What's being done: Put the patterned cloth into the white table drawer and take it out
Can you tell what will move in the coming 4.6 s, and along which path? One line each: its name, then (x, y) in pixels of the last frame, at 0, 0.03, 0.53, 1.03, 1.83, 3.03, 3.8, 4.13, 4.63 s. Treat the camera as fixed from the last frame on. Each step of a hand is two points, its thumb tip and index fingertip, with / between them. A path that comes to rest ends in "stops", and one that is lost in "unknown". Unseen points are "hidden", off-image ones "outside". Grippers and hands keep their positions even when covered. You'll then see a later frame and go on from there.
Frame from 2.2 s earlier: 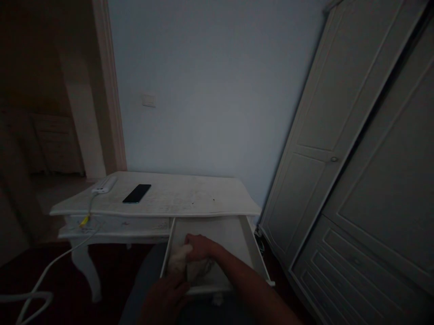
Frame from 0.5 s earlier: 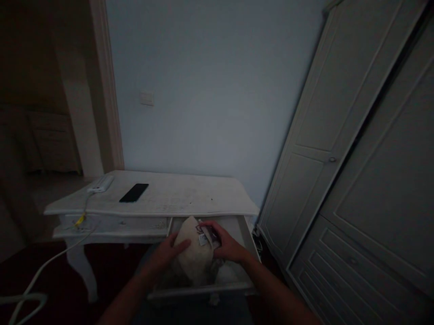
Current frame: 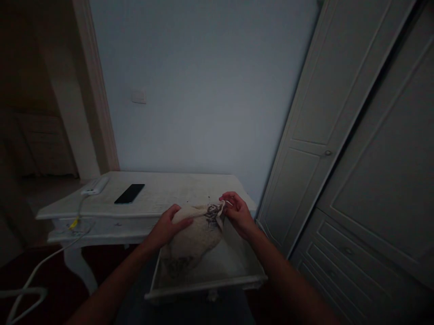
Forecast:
brown and beige patterned cloth: (193, 239) (193, 239) (198, 248) (211, 228) (210, 235) (196, 254) (197, 254) (203, 247) (208, 223)
left hand: (193, 219)/(188, 212) (193, 220)/(189, 211) (206, 209)/(214, 213) (187, 220)/(183, 218) (169, 208)/(168, 210) (198, 218)/(194, 221) (206, 222)/(203, 225) (196, 254)/(196, 245) (179, 200)/(177, 190)
right hand: (220, 212)/(224, 198) (221, 209)/(225, 196) (218, 192)/(213, 177) (256, 181)/(242, 172) (258, 184)/(252, 177) (212, 214)/(205, 210) (209, 226)/(203, 219) (223, 218)/(221, 210) (249, 185)/(247, 184)

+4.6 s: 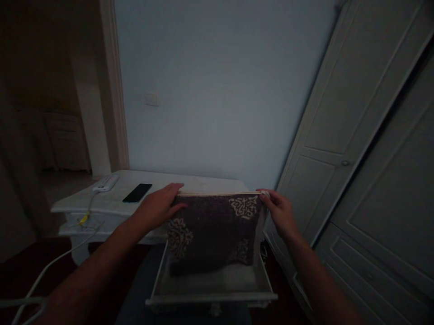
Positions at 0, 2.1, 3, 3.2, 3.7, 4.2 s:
brown and beige patterned cloth: (214, 231) (204, 266) (214, 230) (206, 249) (206, 252) (212, 251)
right hand: (259, 194)/(257, 192) (231, 236)/(228, 235) (248, 234)/(244, 231) (244, 238)/(241, 237) (218, 231)/(216, 229) (221, 239)/(220, 228)

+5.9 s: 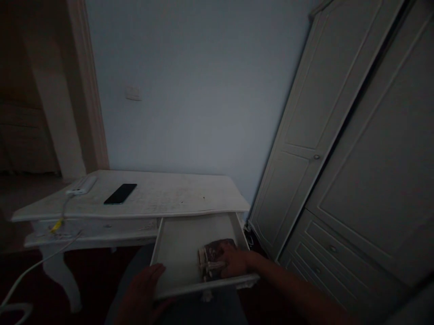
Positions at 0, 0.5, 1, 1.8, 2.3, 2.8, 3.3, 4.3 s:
brown and beige patterned cloth: (215, 259) (219, 254) (222, 255) (217, 252) (202, 252) (202, 254) (201, 257) (187, 254)
white table drawer: (201, 254) (201, 254) (201, 254) (201, 254) (201, 254) (201, 254) (201, 246) (206, 237)
left hand: (171, 295)/(164, 269) (166, 300)/(163, 277) (164, 300)/(162, 279) (165, 299)/(162, 280) (164, 299)/(163, 282) (164, 295)/(164, 286) (169, 284)/(166, 278) (164, 265)/(170, 244)
right hand: (221, 276)/(214, 267) (225, 271)/(211, 247) (222, 253)/(217, 235) (219, 261)/(219, 245) (205, 264)/(200, 241) unknown

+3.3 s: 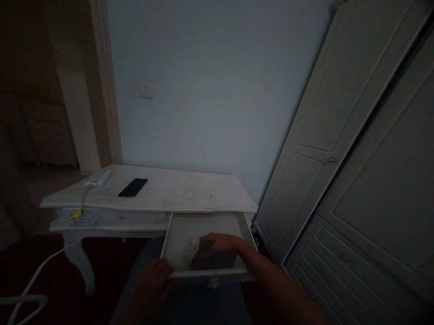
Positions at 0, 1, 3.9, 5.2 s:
brown and beige patterned cloth: (208, 255) (194, 251) hidden (231, 244)
white table drawer: (210, 244) (211, 236) stops
left hand: (176, 279)/(174, 272) (172, 260)/(178, 240) (191, 243)/(182, 241) unknown
right hand: (202, 261)/(197, 254) (193, 278)/(190, 247) unknown

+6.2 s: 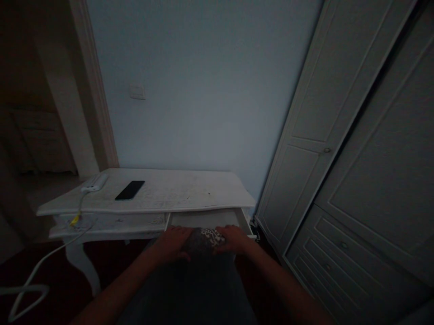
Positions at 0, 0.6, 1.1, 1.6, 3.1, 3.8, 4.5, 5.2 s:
brown and beige patterned cloth: (200, 241) (190, 239) (150, 246) (156, 266) (184, 240) (196, 236) (181, 239) (211, 234)
left hand: (192, 261)/(199, 231) (185, 247)/(198, 234) (150, 230)/(157, 234) (157, 269)/(156, 260) (198, 243)/(204, 230) (209, 244)/(205, 230) (184, 244)/(194, 231) unknown
right hand: (213, 252)/(216, 233) (217, 252)/(218, 241) (217, 250)/(216, 242) (222, 251)/(221, 246) (210, 239)/(214, 237) (211, 239)/(215, 237) (210, 242)/(214, 237) (229, 244)/(231, 233)

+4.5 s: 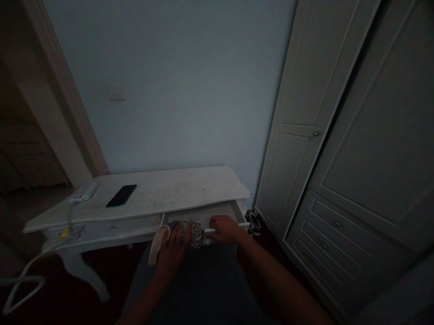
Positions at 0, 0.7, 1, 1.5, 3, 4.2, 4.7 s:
brown and beige patterned cloth: (178, 237) (208, 229) (219, 227) (182, 231) (208, 229) (188, 232) (214, 227)
right hand: (207, 237)/(212, 232) (227, 236)/(228, 226) (230, 233)/(228, 226) (228, 240)/(230, 227) (221, 239)/(222, 228) (220, 241)/(222, 231) (222, 237)/(222, 222)

